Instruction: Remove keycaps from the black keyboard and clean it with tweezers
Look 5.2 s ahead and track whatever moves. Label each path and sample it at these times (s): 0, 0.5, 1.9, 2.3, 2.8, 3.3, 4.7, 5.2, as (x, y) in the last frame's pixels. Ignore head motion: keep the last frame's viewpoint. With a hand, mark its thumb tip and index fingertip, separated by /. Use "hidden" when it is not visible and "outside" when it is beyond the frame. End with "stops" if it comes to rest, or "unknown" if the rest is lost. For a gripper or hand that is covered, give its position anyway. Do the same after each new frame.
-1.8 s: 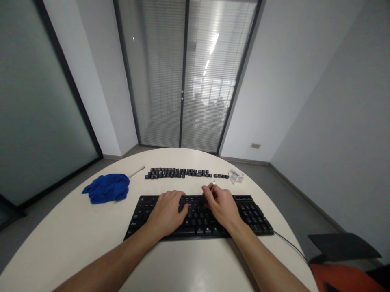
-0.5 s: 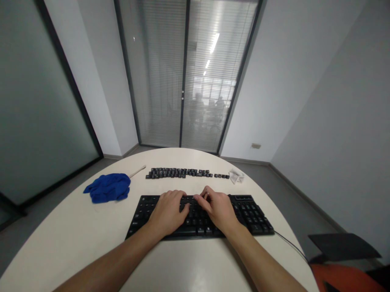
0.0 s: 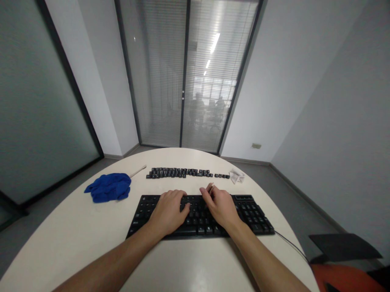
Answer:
wire keycap puller: (210, 192) (212, 193) (211, 193) (211, 193) (209, 195) (204, 197) stops
black keycap: hidden hidden (203, 212) (203, 211) (201, 210) (191, 204) (190, 200) (188, 203)
right hand: (202, 189)/(206, 199) (208, 185)/(206, 196) (203, 189)/(203, 200) (203, 189)/(204, 200) (209, 185)/(206, 191) (206, 187)/(206, 194) (199, 198)/(195, 200) (203, 191)/(201, 199)

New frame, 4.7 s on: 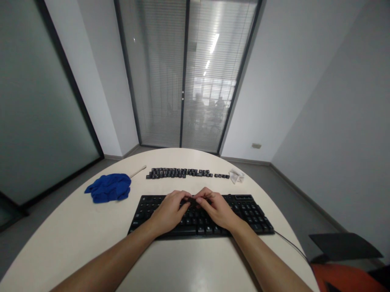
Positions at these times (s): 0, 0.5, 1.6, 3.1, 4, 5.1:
wire keycap puller: (202, 198) (204, 199) (203, 200) (202, 203) (202, 184) (194, 173)
black keycap: (190, 200) (188, 203) (185, 199) (191, 201) (195, 185) (188, 176)
right hand: (198, 198)/(195, 200) (203, 191)/(200, 199) (197, 205)/(196, 201) (197, 205)/(193, 199) (199, 187)/(198, 184) (191, 176)/(190, 173)

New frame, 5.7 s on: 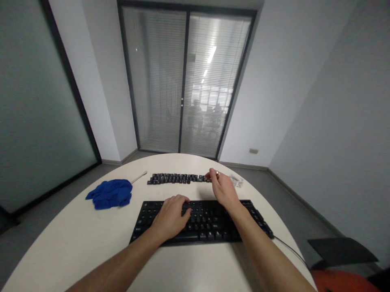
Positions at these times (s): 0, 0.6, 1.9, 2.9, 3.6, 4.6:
wire keycap puller: (213, 174) (218, 197) (211, 200) (213, 198) (214, 198) (207, 201)
black keycap: hidden hidden hidden (208, 216) (208, 215) (196, 209)
right hand: (211, 169)/(205, 179) (217, 183)/(211, 199) (201, 196)/(208, 209) (210, 192)/(208, 201) (211, 190)/(209, 199) (207, 195)/(203, 199)

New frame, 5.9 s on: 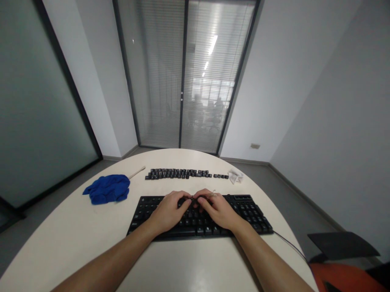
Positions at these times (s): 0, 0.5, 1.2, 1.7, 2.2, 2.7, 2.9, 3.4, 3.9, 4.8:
wire keycap puller: (203, 199) (209, 196) (203, 193) (200, 201) (203, 196) (206, 183) (206, 180) (201, 174) (196, 173) (196, 170)
black keycap: (191, 200) (188, 201) (184, 199) (184, 198) (195, 199) (197, 186) (198, 184) (194, 178) (190, 177) (191, 177)
left hand: (189, 200)/(193, 199) (188, 205)/(192, 201) (184, 202)/(189, 197) stops
right hand: (199, 198)/(194, 205) (209, 190)/(204, 198) (200, 194)/(200, 201) (193, 208)/(197, 209) (196, 201)/(196, 200) (199, 187)/(199, 186) (201, 185)/(201, 183) (197, 180)/(197, 178) (193, 177)/(194, 177) (193, 168)/(196, 171)

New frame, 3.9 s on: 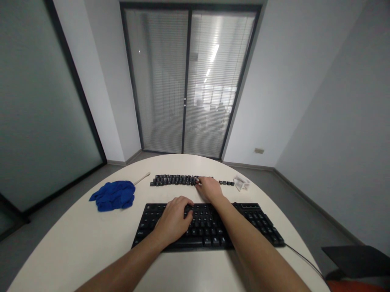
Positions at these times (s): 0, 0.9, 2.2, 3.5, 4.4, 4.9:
wire keycap puller: (201, 180) (201, 177) (226, 200) (226, 199) (224, 201) (228, 198)
right hand: (198, 184)/(199, 183) (198, 175)/(202, 178) (219, 190)/(223, 204) (215, 194)/(223, 207) (211, 195)/(221, 208) (221, 190)/(228, 205)

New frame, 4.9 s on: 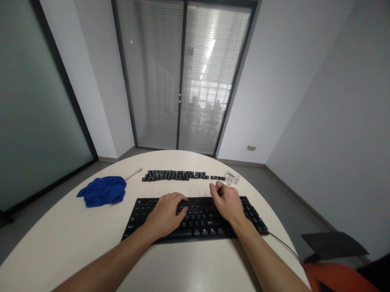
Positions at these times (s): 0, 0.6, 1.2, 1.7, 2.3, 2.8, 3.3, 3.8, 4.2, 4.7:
right hand: (212, 184)/(217, 197) (208, 185)/(211, 197) (204, 189)/(208, 199) (211, 185)/(213, 195) (211, 186)/(211, 194) (209, 186)/(209, 192) (207, 188)/(209, 197) (208, 192)/(210, 202) (207, 191)/(209, 202) (211, 188)/(209, 198)

